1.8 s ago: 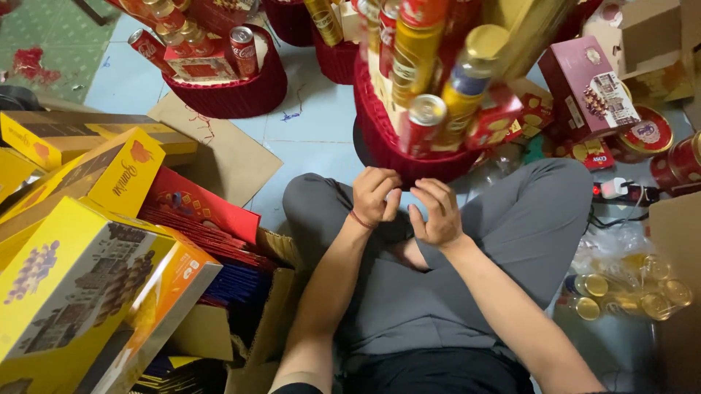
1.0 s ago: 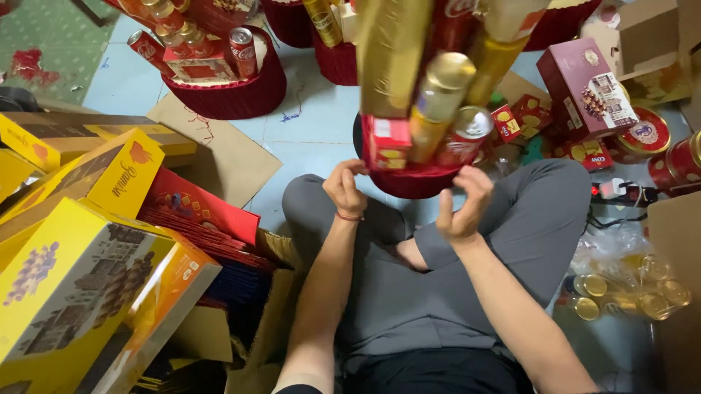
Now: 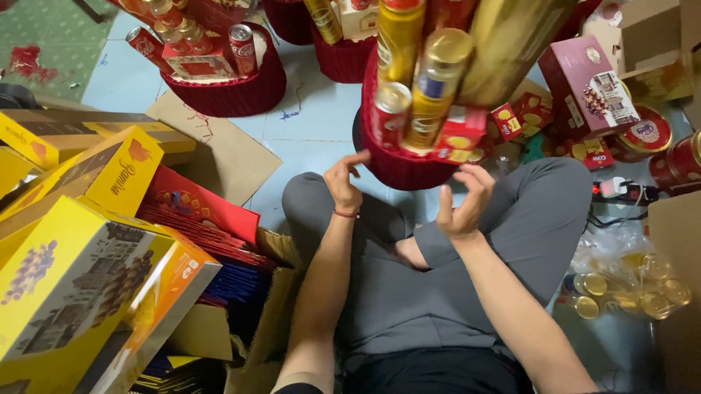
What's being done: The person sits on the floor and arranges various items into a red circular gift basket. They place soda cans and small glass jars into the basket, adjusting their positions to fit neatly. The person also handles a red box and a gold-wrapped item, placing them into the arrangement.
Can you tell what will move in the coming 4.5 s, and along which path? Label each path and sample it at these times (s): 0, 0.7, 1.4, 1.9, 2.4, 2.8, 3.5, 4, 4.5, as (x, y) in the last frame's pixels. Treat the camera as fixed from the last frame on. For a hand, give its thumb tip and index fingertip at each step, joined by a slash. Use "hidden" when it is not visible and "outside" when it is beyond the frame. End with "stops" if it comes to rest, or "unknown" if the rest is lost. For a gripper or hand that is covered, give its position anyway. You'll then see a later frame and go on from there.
red velvet gift basket with cans, jars and a gold box: (433, 98) (417, 99) (432, 96) (430, 98) (420, 99) (421, 101) (431, 95) (433, 99) (416, 98)
left hand: (343, 163)/(369, 153) (325, 153)/(322, 137) (365, 166)/(384, 164) (343, 156)/(338, 132) (363, 164)/(377, 164) (335, 155)/(331, 134) (348, 157)/(344, 139) (359, 158)/(344, 131) (355, 159)/(337, 132)
right hand: (442, 186)/(454, 173) (447, 171)/(470, 146) (414, 193)/(417, 177) (469, 169)/(488, 152) (416, 189)/(417, 167) (459, 168)/(479, 145) (476, 167)/(491, 148) (488, 157)/(488, 139) (515, 97)/(500, 92)

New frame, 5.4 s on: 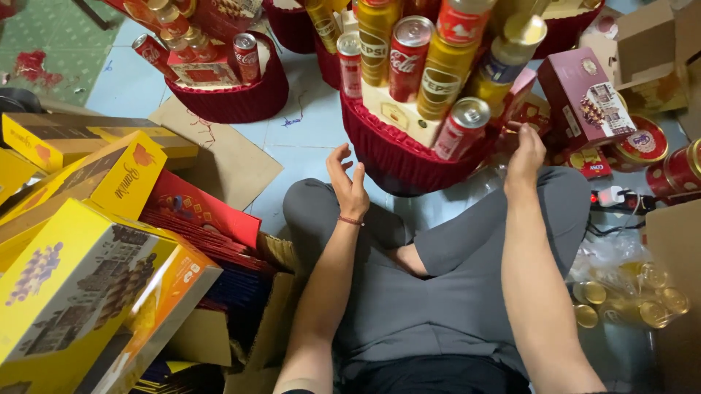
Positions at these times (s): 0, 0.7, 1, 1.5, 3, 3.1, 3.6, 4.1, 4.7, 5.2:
red velvet gift basket with cans, jars and a gold box: (429, 104) (431, 102) (432, 101) (434, 100) (429, 101) (429, 100) (439, 96) (444, 96) (430, 98) (427, 98)
left hand: (361, 162)/(349, 143) (352, 158)/(365, 169) (365, 163)/(369, 172) (375, 163)/(368, 144) (379, 169)/(376, 153) (381, 169)/(375, 150) (424, 191)/(422, 155) (409, 182)/(406, 148) (405, 180)/(396, 143) (413, 187)/(419, 156)
right hand: (525, 124)/(512, 121) (468, 153)/(471, 149) (425, 195)/(420, 181) (503, 156)/(504, 151) (472, 159)/(481, 139) (465, 161)/(475, 140) (426, 183)/(423, 162) (417, 190)/(410, 171) (455, 169)/(466, 161) (454, 174)/(467, 141)

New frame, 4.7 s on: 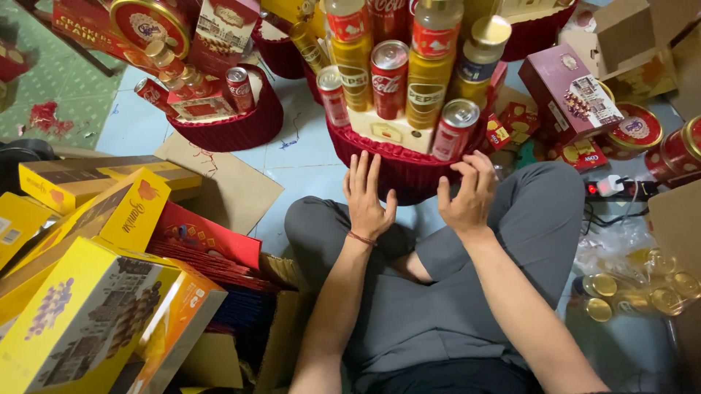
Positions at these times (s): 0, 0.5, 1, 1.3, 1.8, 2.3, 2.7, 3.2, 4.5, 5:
red velvet gift basket with cans, jars and a gold box: (407, 109) (405, 110) (401, 111) (403, 109) (404, 110) (419, 109) (424, 109) (418, 106) (420, 105) (416, 109)
left hand: (393, 190)/(380, 156) (402, 196)/(403, 166) (415, 201)/(431, 177) (405, 196)/(411, 169) (389, 192)/(375, 156) (418, 210)/(432, 189) (412, 201)/(412, 173) (419, 218)/(418, 199) (403, 194)/(392, 160) (429, 226)/(442, 212)
right hand: (439, 175)/(449, 166) (441, 180)/(448, 147) (439, 181)/(445, 147) (439, 180)/(440, 152) (462, 167)/(475, 147) (439, 188)/(437, 180) (466, 177)/(475, 166) (428, 191)/(422, 170) (462, 187)/(479, 179) (446, 196)/(453, 189)

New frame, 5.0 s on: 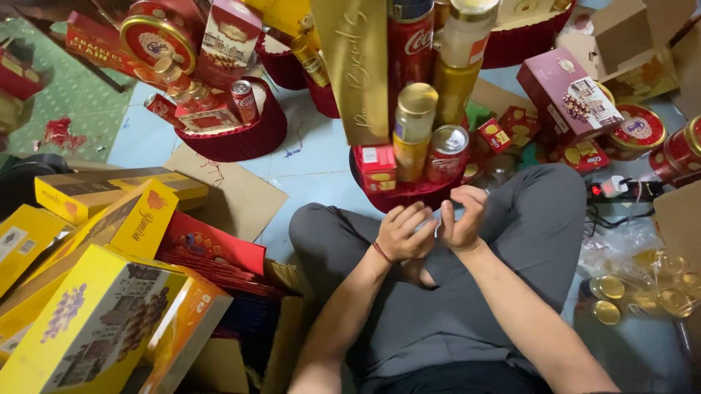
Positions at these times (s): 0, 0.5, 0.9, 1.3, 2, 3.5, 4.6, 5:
left hand: (430, 229)/(442, 215) (398, 207)/(397, 192) (409, 199)/(403, 168) (408, 198)/(399, 171) (398, 199)/(391, 175) (361, 186)/(345, 162) (371, 187)/(360, 169) (345, 184)/(335, 168)
right hand: (446, 200)/(453, 192) (442, 186)/(441, 161) (448, 186)/(445, 165) (446, 188)/(452, 166) (451, 184)/(450, 173) (464, 150)/(473, 125) (476, 149)/(482, 132) (475, 149)/(482, 132)

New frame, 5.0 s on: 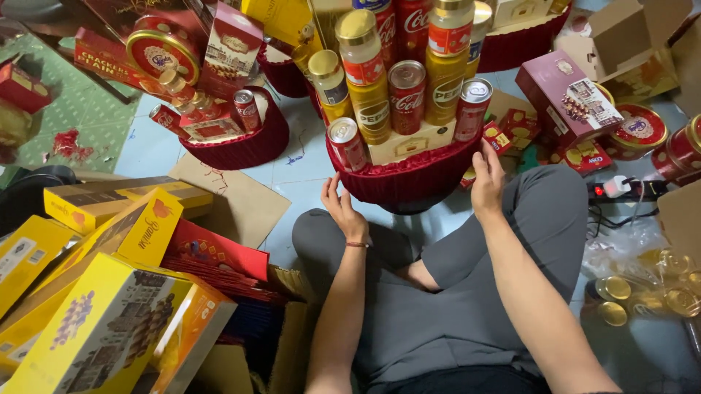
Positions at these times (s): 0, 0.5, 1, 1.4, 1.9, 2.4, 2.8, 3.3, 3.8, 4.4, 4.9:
red velvet gift basket with cans, jars and a gold box: (405, 116) (403, 117) (405, 116) (406, 117) (411, 118) (416, 115) (417, 115) (417, 115) (414, 116) (420, 113) (419, 112)
left hand: (345, 189)/(336, 173) (353, 191)/(341, 176) (378, 199)/(364, 183) (357, 195)/(332, 181) (367, 191)/(362, 182) (401, 200)/(398, 185) (402, 200)/(402, 178) (399, 201)/(391, 171) (396, 202)/(388, 169) (398, 201)/(399, 173) (393, 199)/(387, 173)
right hand: (474, 153)/(480, 136) (472, 155)/(477, 136) (424, 193)/(426, 181) (426, 193)/(430, 183) (464, 172)/(464, 169) (455, 184)/(459, 185) (454, 190)/(461, 186) (439, 189)/(474, 168) (467, 172)/(491, 152) (444, 178)/(453, 171) (428, 184)/(430, 170)

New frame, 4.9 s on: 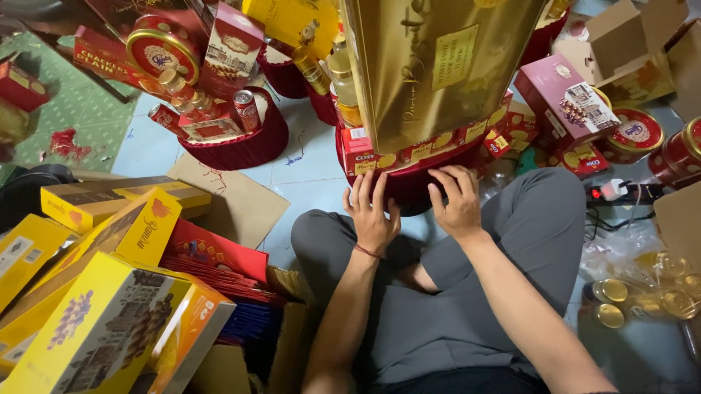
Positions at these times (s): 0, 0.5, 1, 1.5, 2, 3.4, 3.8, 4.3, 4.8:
red velvet gift basket with cans, jars and a gold box: (418, 112) (412, 111) (413, 113) (412, 115) (418, 114) (404, 118) stops
left hand: (392, 199)/(386, 173) (367, 193)/(332, 176) (384, 196)/(367, 176) (389, 196)/(393, 186) (384, 193)/(376, 181) (411, 202)/(407, 182) (378, 189)/(365, 172) (395, 195)/(394, 184) (402, 202)/(403, 194)
right hand: (427, 184)/(429, 169) (437, 178)/(445, 160) (440, 183)/(448, 167) (421, 196)/(436, 186) (439, 180)/(461, 178) (424, 189)/(425, 175) (440, 178)/(445, 158) (426, 190)/(424, 177) (418, 198)/(418, 186)

